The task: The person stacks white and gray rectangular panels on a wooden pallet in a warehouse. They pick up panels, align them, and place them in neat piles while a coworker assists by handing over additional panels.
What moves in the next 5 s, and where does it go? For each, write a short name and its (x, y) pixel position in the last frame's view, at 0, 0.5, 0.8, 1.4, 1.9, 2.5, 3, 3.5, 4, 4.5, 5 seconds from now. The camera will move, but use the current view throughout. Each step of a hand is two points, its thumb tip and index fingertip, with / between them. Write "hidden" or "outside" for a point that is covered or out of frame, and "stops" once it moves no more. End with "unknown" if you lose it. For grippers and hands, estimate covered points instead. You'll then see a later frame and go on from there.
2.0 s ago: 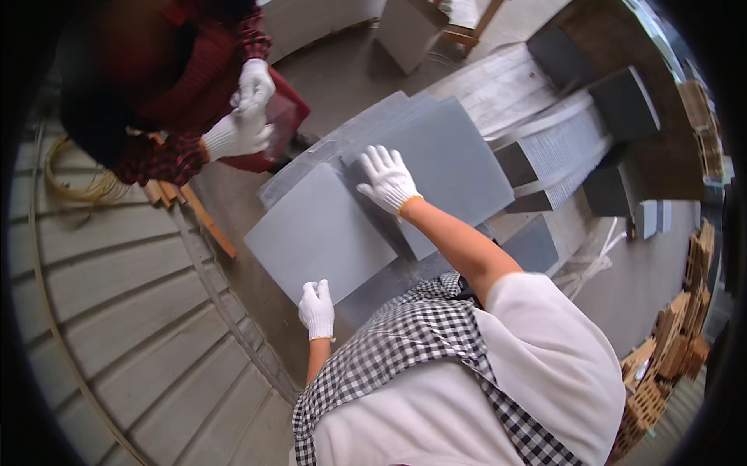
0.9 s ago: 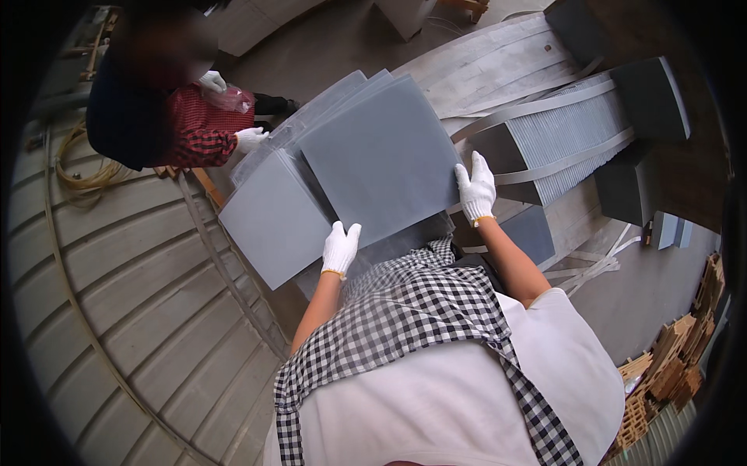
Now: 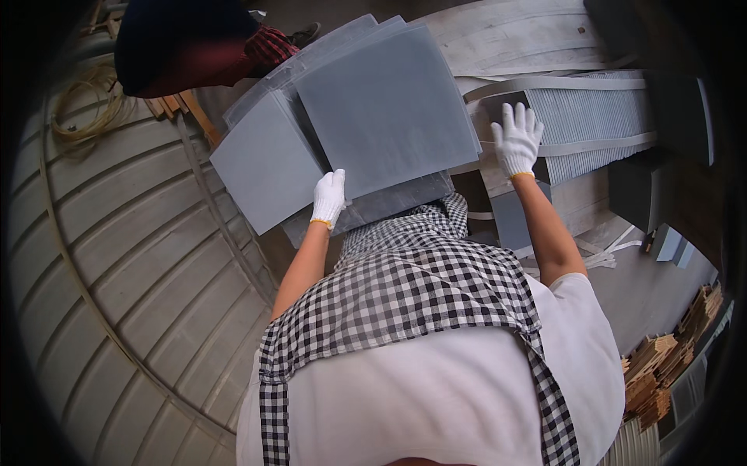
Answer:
left hand: (341, 169)/(340, 186) (348, 170)/(344, 186) (355, 179)/(349, 188) (370, 177)/(339, 182) (376, 174)/(347, 179) (373, 177)/(344, 180) (375, 182)/(338, 181) (371, 187)/(345, 193) (369, 161)/(344, 149) (378, 124)/(343, 101) (377, 120)/(343, 95)
right hand: (493, 122)/(506, 105) (463, 122)/(472, 116) (468, 120)/(474, 111) (468, 116)/(474, 108) (470, 113)/(476, 106) (459, 113)/(468, 97) (389, 99)/(390, 71) (393, 98)/(395, 70) (393, 101)/(394, 72) (391, 103)/(392, 75) (390, 106)/(390, 78)

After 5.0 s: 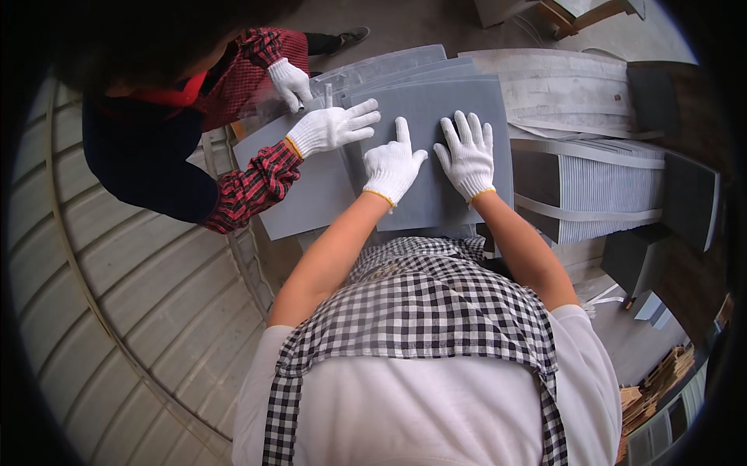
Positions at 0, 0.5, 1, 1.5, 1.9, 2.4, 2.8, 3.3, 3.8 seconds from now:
left hand: (423, 155)/(395, 121) (425, 193)/(404, 155) (424, 191)/(402, 154) (404, 208)/(364, 185) (408, 217)/(364, 191) (407, 218)/(364, 194) (407, 217)/(364, 194) stops
right hand: (439, 146)/(447, 119) (441, 147)/(450, 121) (443, 144)/(453, 118) (431, 182)/(437, 149) (400, 196)/(398, 161) (397, 198)/(394, 162) (388, 189)/(386, 155) (370, 166)/(365, 131) (356, 146)/(354, 116)

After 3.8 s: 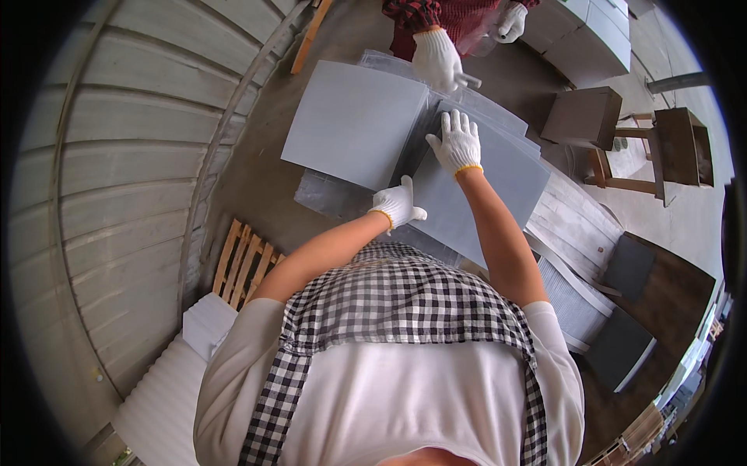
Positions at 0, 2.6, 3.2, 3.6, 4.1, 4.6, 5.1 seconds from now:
gray square stone panel: (479, 186) (473, 191) (474, 192) (478, 195) (479, 194) (496, 198) (528, 239)
left hand: (422, 217)/(400, 182) (420, 211)/(394, 184) (429, 202)/(398, 191) (430, 190)/(402, 198) (433, 190)/(407, 199) (446, 192)/(419, 200) (465, 237)/(445, 241)
right hand: (429, 137)/(447, 116) (496, 260)/(499, 262) (506, 261)/(500, 260) (519, 253)/(507, 247) (531, 209)/(519, 210) (548, 221)/(538, 219) (574, 275)/(571, 268)

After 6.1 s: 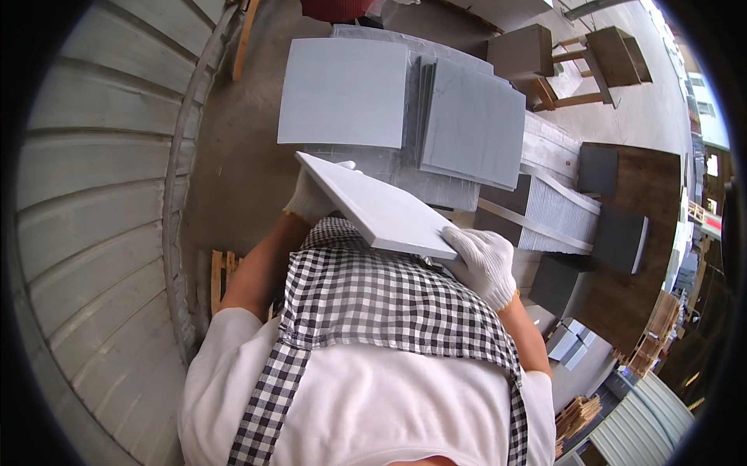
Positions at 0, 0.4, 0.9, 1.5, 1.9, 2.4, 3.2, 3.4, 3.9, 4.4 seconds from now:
gray square stone panel: (379, 210) (344, 211) (342, 211) (367, 214) (367, 213) (372, 211) (374, 209) (374, 211) (339, 188) (328, 174)
left hand: (336, 160)/(354, 168) (253, 168)/(294, 162) (244, 174)/(279, 173) (293, 191)/(303, 195) (299, 192)/(307, 195) (303, 191)/(313, 193) (312, 188)/(321, 188) (313, 192)/(322, 194) (265, 195)/(277, 194) (270, 196)/(280, 192)
right hand: (444, 262)/(447, 233) (411, 237)/(411, 215) (409, 230)/(406, 212) (433, 227)/(426, 210) (431, 222)/(429, 206) (446, 213)/(430, 220) (440, 217)/(431, 223) (441, 215)/(433, 222) (416, 179)/(406, 186) (395, 165)/(390, 172)

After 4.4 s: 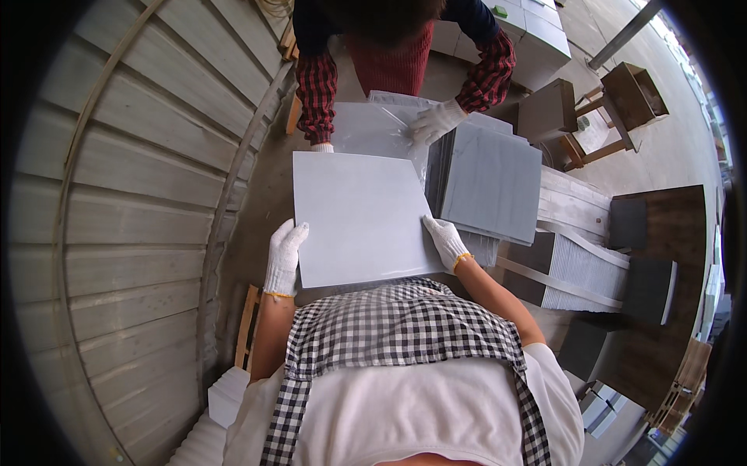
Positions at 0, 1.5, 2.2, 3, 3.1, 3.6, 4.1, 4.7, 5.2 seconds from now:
gray square stone panel: (362, 218) (380, 199) (379, 205) (389, 187) (386, 186) (382, 183) (379, 179) (355, 151) (411, 135)
stack of light gray panels: (368, 128) (368, 128) (368, 128) (368, 128) (368, 128) (368, 128) (397, 183) (382, 158) (428, 132)
left hand: (307, 225)/(316, 224) (322, 205)/(331, 197) (316, 213)/(325, 205) (334, 195)/(340, 191) (331, 192)/(337, 190) (333, 187)/(321, 191) (337, 185)/(340, 193) (327, 155)/(307, 163) (405, 125)/(372, 134)
right hand: (426, 217)/(422, 226) (442, 212)/(442, 228) (437, 219)/(437, 230) (444, 199)/(447, 209) (440, 202)/(445, 209) (427, 221)/(430, 211) (404, 240)/(420, 221) (373, 223)/(396, 194) (378, 192)/(418, 165)

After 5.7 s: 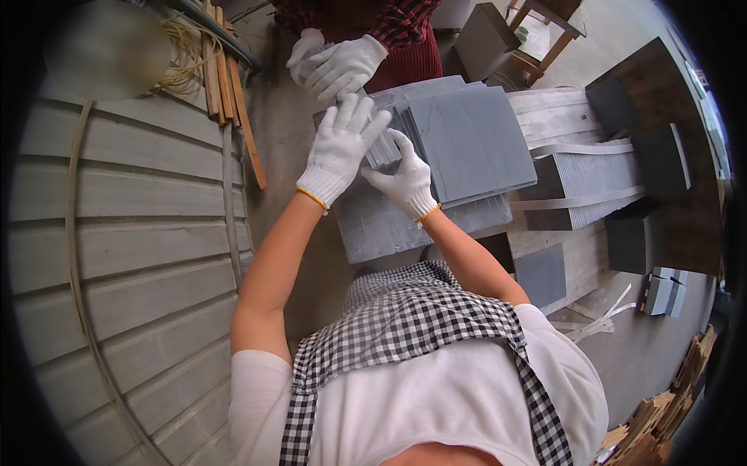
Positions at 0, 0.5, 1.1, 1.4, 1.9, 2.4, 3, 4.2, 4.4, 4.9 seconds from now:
stack of light gray panels: (360, 122) (418, 133) (434, 126) (438, 132) (423, 113) (422, 116) (420, 113) (420, 126) (414, 124) (424, 125)
left hand: (365, 140)/(384, 114) (432, 158)/(463, 141) (445, 166)/(481, 145) (445, 162)/(474, 142) (448, 162)/(471, 142) (439, 167)/(467, 146) (441, 168)/(468, 150) (441, 166)/(470, 150) (443, 166)/(471, 148) (395, 60)/(374, 51)
right hand: (363, 172)/(393, 132) (496, 159)/(470, 148) (499, 164)/(477, 152) (478, 162)/(486, 150) (464, 157)/(484, 149) (434, 188)/(495, 170) (422, 174)/(476, 163) (440, 179)/(472, 172) (441, 178)/(471, 169) (439, 179)/(475, 175)

